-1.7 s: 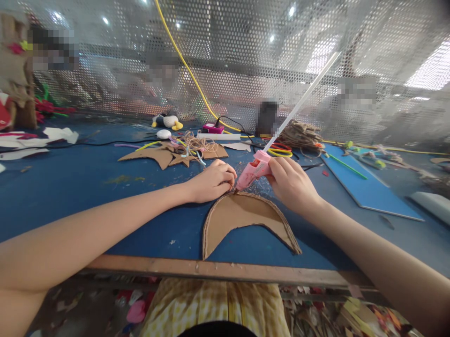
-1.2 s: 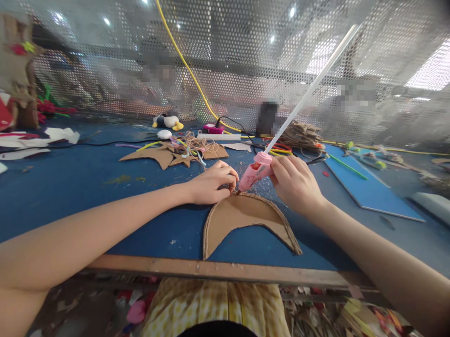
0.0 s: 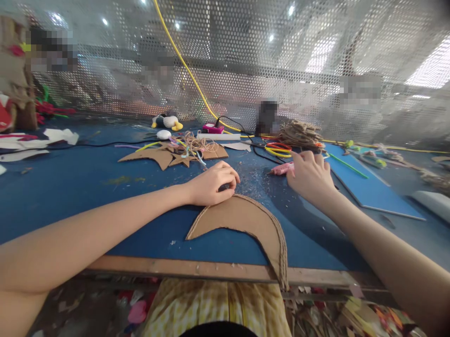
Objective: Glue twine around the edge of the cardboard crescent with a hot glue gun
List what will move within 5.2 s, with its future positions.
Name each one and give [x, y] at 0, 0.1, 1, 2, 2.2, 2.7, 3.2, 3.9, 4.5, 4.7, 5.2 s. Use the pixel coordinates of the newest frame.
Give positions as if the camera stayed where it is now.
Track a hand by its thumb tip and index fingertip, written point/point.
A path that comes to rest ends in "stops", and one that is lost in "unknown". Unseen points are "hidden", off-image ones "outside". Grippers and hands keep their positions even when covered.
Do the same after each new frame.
pink hot glue gun: [287, 169] [292, 171] [292, 171] [292, 171] [292, 171] [292, 171] [292, 171] [291, 168] [290, 149] [298, 148] [289, 157]
right hand: [290, 168]/[289, 155] [279, 170]/[267, 169] [255, 194]/[244, 197] [253, 200]/[239, 197] [253, 200]/[238, 196] [254, 198]/[243, 199] [290, 154]/[290, 157] [288, 173]/[295, 176] [299, 154]/[294, 151] [305, 153]/[306, 148] [290, 165]/[294, 159]

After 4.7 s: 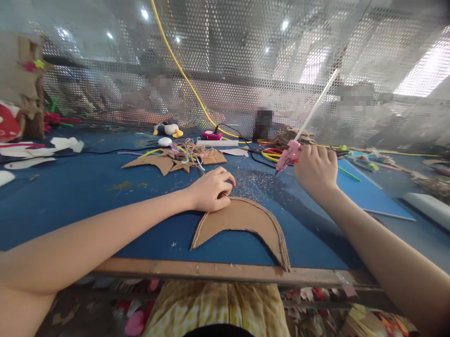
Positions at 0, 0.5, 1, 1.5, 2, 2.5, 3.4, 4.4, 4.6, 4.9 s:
pink hot glue gun: [290, 154] [283, 162] [283, 156] [275, 159] [275, 160] [279, 160] [254, 174] stops
twine-edged cardboard crescent: [247, 215] [247, 212] [248, 209] [254, 208] [254, 209] [257, 214] stops
left hand: [226, 197]/[221, 200] [226, 196]/[220, 199] [227, 194]/[221, 197] [231, 194]/[227, 199] [229, 200]/[227, 200] [231, 201]/[229, 202] [229, 192]/[230, 198] [230, 203]/[228, 203] stops
right hand: [299, 158]/[300, 153] [286, 170]/[289, 164] [283, 165]/[289, 164] [276, 170]/[284, 167] [277, 171]/[281, 169] [281, 171]/[284, 167] [264, 180]/[262, 173] [270, 176]/[261, 171] stops

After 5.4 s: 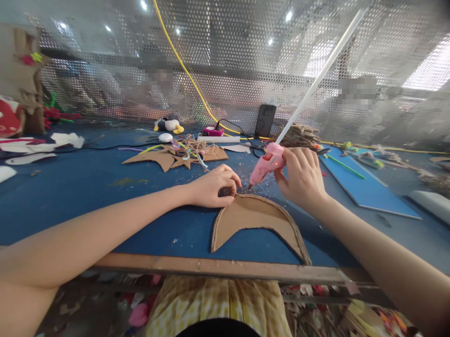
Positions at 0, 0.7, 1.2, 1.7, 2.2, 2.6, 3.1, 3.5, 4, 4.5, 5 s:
pink hot glue gun: [269, 164] [280, 169] stops
left hand: [231, 198]/[231, 199] [233, 190]/[232, 194] [231, 194]/[230, 197] [230, 195]/[229, 198] [230, 194]/[230, 197] [232, 198]/[230, 203] [242, 182]/[241, 182] [240, 181]/[239, 184] [240, 181]/[239, 184] [234, 175]/[228, 183] [233, 189]/[236, 193]
right hand: [277, 168]/[274, 152] [277, 168]/[271, 163] [259, 201]/[247, 204] [255, 201]/[245, 202] [253, 200]/[241, 200] [257, 184]/[259, 185] [257, 186]/[244, 184] [255, 191]/[240, 186] [256, 190]/[241, 186] [251, 235]/[248, 196] [256, 222]/[249, 195]

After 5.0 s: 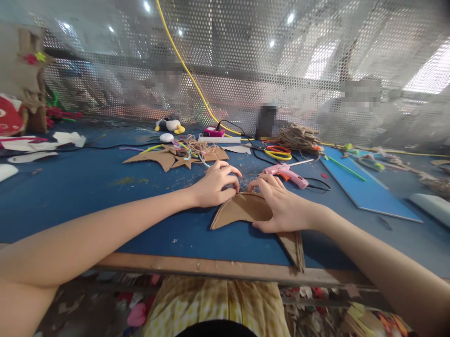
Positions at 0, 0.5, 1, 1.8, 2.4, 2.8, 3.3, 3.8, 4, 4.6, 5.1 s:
pink hot glue gun: [284, 171] [284, 171] [281, 171] [263, 167] [262, 167] [263, 166] [263, 166] [263, 167] [263, 167] [277, 159] [280, 171]
twine-edged cardboard crescent: [257, 209] [263, 203] [267, 205] [266, 205] [266, 205] [266, 204] [267, 205] [267, 205] [267, 205] [265, 213] [264, 213]
right hand: [256, 223]/[249, 196] [278, 167]/[285, 171] [283, 176]/[275, 176] [269, 176]/[272, 174] [271, 175]/[273, 172] [274, 172]/[274, 171] [277, 167]/[273, 164] [277, 165]/[271, 160] [276, 167]/[269, 159] [283, 169]/[283, 164] [279, 169]/[273, 167]

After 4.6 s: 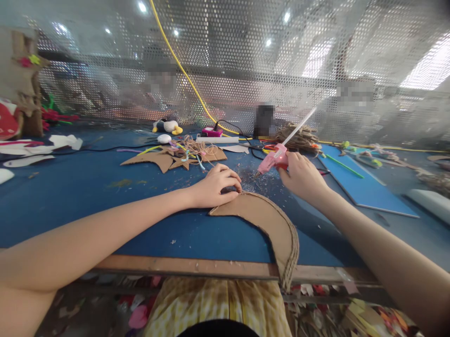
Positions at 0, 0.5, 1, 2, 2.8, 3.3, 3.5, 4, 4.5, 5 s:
pink hot glue gun: [275, 158] [278, 170] [285, 171] stops
brown jute twine strand: [242, 192] [240, 191] [242, 193] [240, 194] [240, 193] [241, 193] [240, 192] [224, 169] [210, 149] [221, 199]
left hand: [238, 194]/[239, 195] [238, 187]/[236, 191] [235, 191]/[232, 196] [235, 191]/[235, 195] [234, 192]/[235, 195] [233, 192]/[235, 195] [229, 186]/[231, 189] [203, 139]/[203, 143] [189, 63]/[189, 67] [228, 180]/[232, 180]
right hand: [281, 167]/[281, 163] [276, 168]/[271, 165] [259, 198]/[256, 198] [257, 196]/[251, 196] [258, 196]/[247, 195] [259, 196]/[244, 195] [258, 196]/[244, 195] [259, 197]/[241, 196] [259, 197]/[242, 196] [254, 197]/[244, 195]

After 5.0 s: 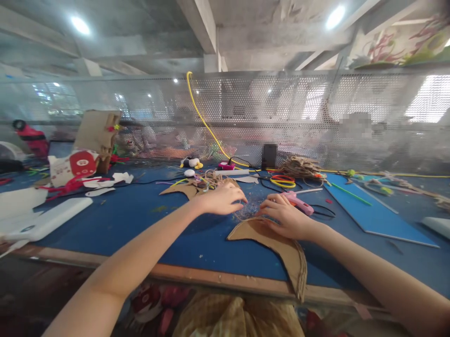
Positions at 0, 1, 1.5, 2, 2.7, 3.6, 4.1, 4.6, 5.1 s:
pink hot glue gun: [292, 199] [292, 199] [292, 199] [288, 197] [284, 187] [285, 186] [280, 190] stops
twine-edged cardboard crescent: [275, 238] [274, 236] [278, 238] [267, 235] stops
brown jute twine strand: [240, 215] [252, 217] [258, 214] [258, 214] [255, 214] stops
left hand: [242, 205]/[246, 206] [253, 220]/[246, 218] [260, 250]/[263, 213] [251, 238]/[252, 211] [252, 209]/[247, 213] stops
right hand: [265, 220]/[256, 218] [275, 196]/[276, 197] [283, 187]/[290, 197] [289, 203]/[296, 206] [290, 193]/[293, 187] [285, 191]/[292, 185] [277, 194]/[273, 196] [276, 195]/[276, 198] [275, 209]/[276, 210]

